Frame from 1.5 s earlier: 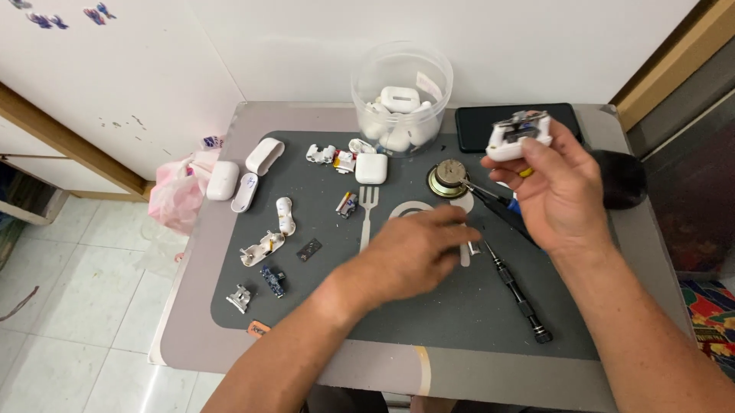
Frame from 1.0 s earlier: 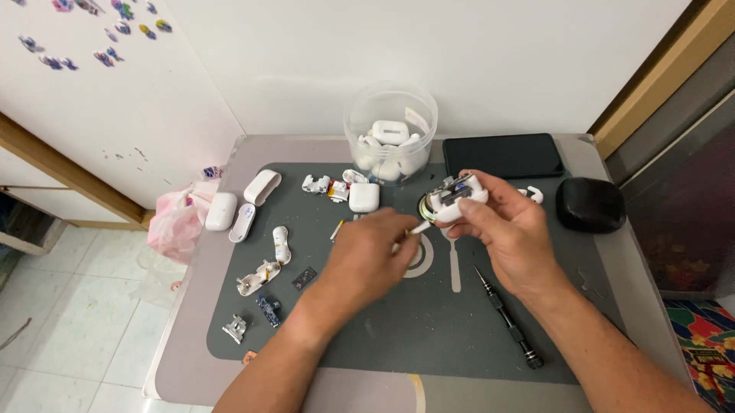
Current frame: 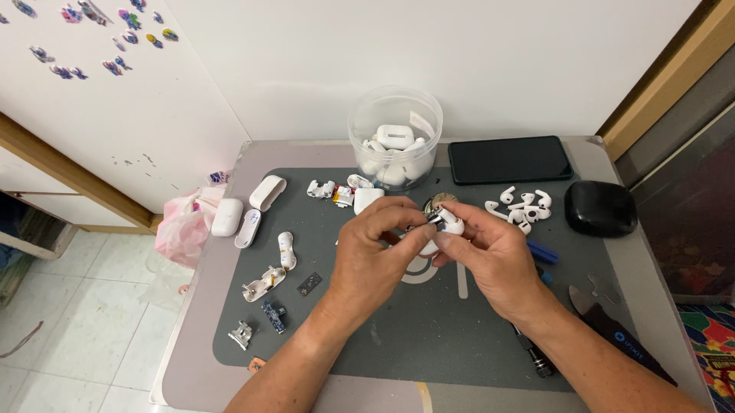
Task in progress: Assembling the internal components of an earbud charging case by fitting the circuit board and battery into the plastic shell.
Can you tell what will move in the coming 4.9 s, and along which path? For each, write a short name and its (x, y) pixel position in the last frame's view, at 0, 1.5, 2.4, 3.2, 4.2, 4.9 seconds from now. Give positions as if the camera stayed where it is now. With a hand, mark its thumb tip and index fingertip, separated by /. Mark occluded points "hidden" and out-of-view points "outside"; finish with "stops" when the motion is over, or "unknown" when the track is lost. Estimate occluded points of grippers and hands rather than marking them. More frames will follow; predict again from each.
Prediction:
earbud case inner assembly with circuit board: (443, 224) (473, 225) (479, 207) (480, 210) (508, 205) (478, 210)
white plastic case shell: (227, 217) (227, 217) (227, 217) (226, 211) (214, 248) (346, 304)
left hand: (431, 230)/(429, 223) (224, 262)/(228, 252) (208, 318)/(211, 310) (231, 210)/(224, 204) (221, 252)/(202, 221) (360, 296)/(354, 274)
right hand: (439, 241)/(441, 205) (477, 211)/(471, 205) (488, 200)/(477, 193) (487, 204)/(481, 190) (523, 188)/(493, 185) (469, 220)/(478, 194)

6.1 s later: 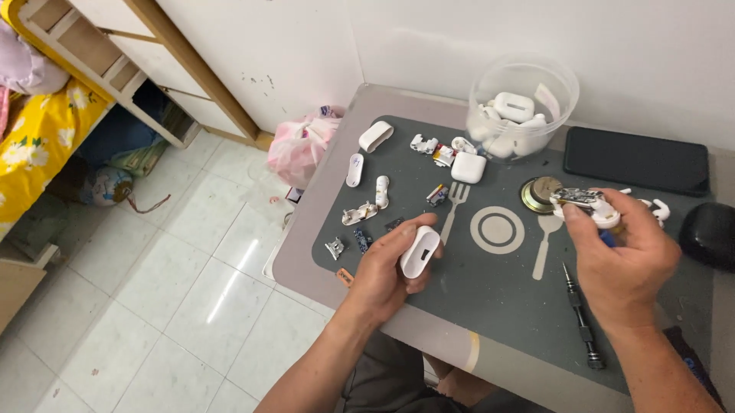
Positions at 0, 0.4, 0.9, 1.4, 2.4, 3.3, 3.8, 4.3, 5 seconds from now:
earbud case inner assembly with circuit board: (585, 206) (584, 207) (585, 203) (583, 207) (580, 208) (593, 204) (570, 216) (552, 224) (533, 215)
white plastic case shell: (419, 252) (431, 248) (409, 234) (408, 242) stops
white plastic case shell: (376, 135) (376, 135) (376, 135) (384, 133) (415, 177) (469, 256) (468, 253) (464, 244) (464, 244)
left hand: (414, 228)/(436, 220) (439, 245)/(440, 223) (421, 234)/(407, 205) (393, 134)/(380, 127) (407, 151)/(436, 146) (472, 261)/(465, 229) (468, 258)/(461, 228) (485, 253)/(473, 230) (523, 238)/(519, 202)
right hand: (572, 207)/(597, 194) (576, 207)/(594, 194) (584, 202)/(587, 198) (583, 204)/(586, 199) (579, 205)/(583, 196) (599, 211)/(595, 192) (556, 234)/(570, 215) (548, 238)/(556, 222) (547, 240)/(560, 197)

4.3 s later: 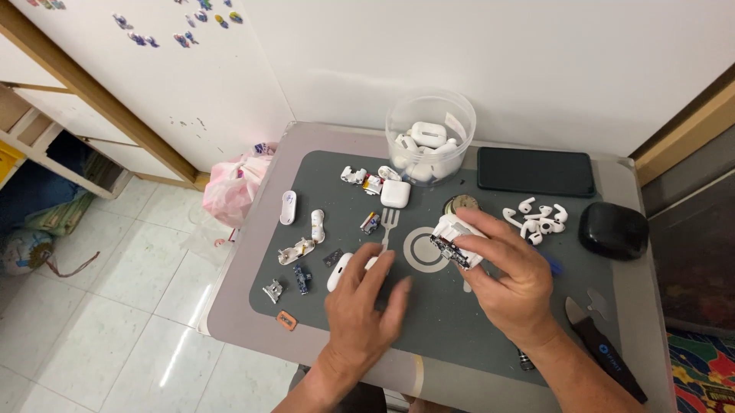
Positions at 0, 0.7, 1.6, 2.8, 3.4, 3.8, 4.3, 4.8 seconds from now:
earbud case inner assembly with circuit board: (457, 241) (440, 235) (444, 233) (448, 242) (434, 237) (436, 239) (442, 239) (438, 244)
left hand: (405, 276)/(391, 256) (433, 258)/(430, 224) (425, 244)/(423, 216) (456, 275)/(435, 224) (421, 241)/(441, 222) (420, 242)/(454, 242) (426, 238)/(436, 243) (427, 235)/(432, 239)
right hand: (458, 254)/(458, 239) (456, 257)/(458, 216) (450, 260)/(467, 205) (461, 245)/(463, 215) (460, 239)/(465, 215) (452, 244)/(451, 221) (450, 243)/(448, 228) (438, 257)/(436, 238)

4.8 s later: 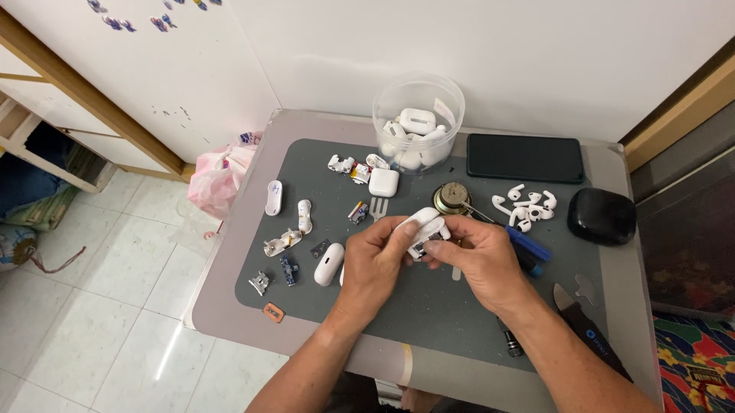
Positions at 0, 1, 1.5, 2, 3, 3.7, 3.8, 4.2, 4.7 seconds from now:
earbud case inner assembly with circuit board: (425, 232) (426, 233) (427, 228) (432, 235) (426, 238) (428, 238) (432, 233) (440, 222) (439, 226)
left hand: (414, 222)/(420, 227) (423, 238)/(417, 215) (428, 246)/(417, 210) (421, 238)/(428, 228) (415, 233)/(431, 233) (410, 226)/(434, 242) (406, 229)/(432, 242) (435, 244)/(430, 219) (428, 239)/(433, 219)
right hand: (425, 245)/(423, 226) (432, 244)/(433, 225) (434, 236)/(434, 217) (439, 237)/(440, 211) (445, 232)/(436, 211) (435, 238)/(421, 219) (442, 234)/(431, 214) (450, 228)/(441, 213) (444, 242)/(435, 225)

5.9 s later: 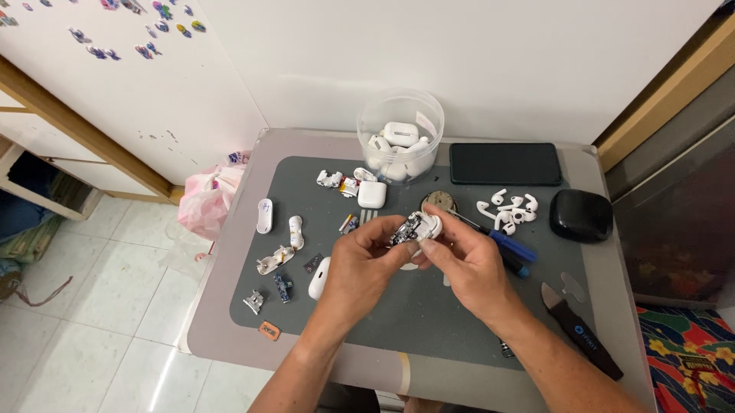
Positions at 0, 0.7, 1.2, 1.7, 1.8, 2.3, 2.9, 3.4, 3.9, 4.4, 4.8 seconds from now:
earbud case inner assembly with circuit board: (416, 229) (421, 245) (431, 250) (426, 253) (421, 247) (427, 257) (438, 269) (439, 267) stops
left hand: (418, 249)/(409, 223) (423, 258)/(423, 248) (432, 265)/(427, 253) (428, 264)/(421, 253) (425, 261)/(416, 254) (429, 269)/(415, 261) (436, 271)/(431, 264) (426, 265)/(423, 261) (429, 272)/(425, 266) stops
right hand: (425, 244)/(427, 209) (434, 324)/(421, 322) unknown

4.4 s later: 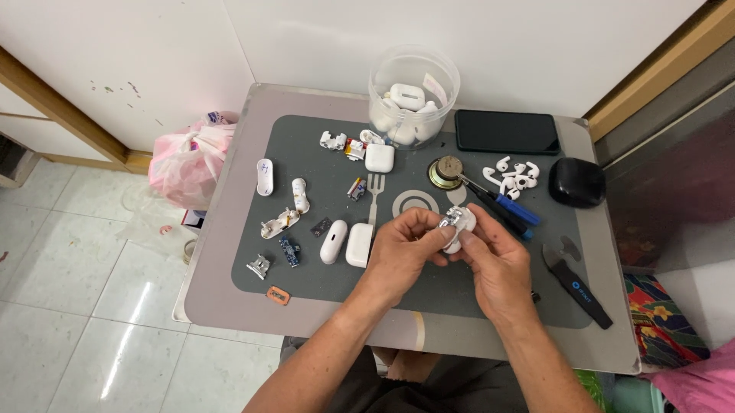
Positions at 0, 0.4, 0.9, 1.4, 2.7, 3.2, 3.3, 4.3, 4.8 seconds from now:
earbud case inner assembly with circuit board: (457, 227) (459, 225) (461, 227) (461, 227) (461, 229) (455, 235) (454, 238) (463, 245) (485, 239)
left hand: (453, 232)/(448, 229) (456, 232)/(450, 228) (457, 234)/(451, 229) (458, 232)/(450, 231) (457, 234)/(453, 210) (449, 233)/(450, 217) (449, 233)/(450, 217) (396, 277)/(391, 253) (399, 265)/(397, 249)
right hand: (463, 238)/(472, 207) (466, 236)/(477, 206) (467, 234)/(478, 208) (463, 234)/(476, 211) (467, 238)/(476, 208) (465, 242)/(467, 211) (466, 240)/(465, 211) (472, 242)/(469, 223) (500, 238)/(492, 220)

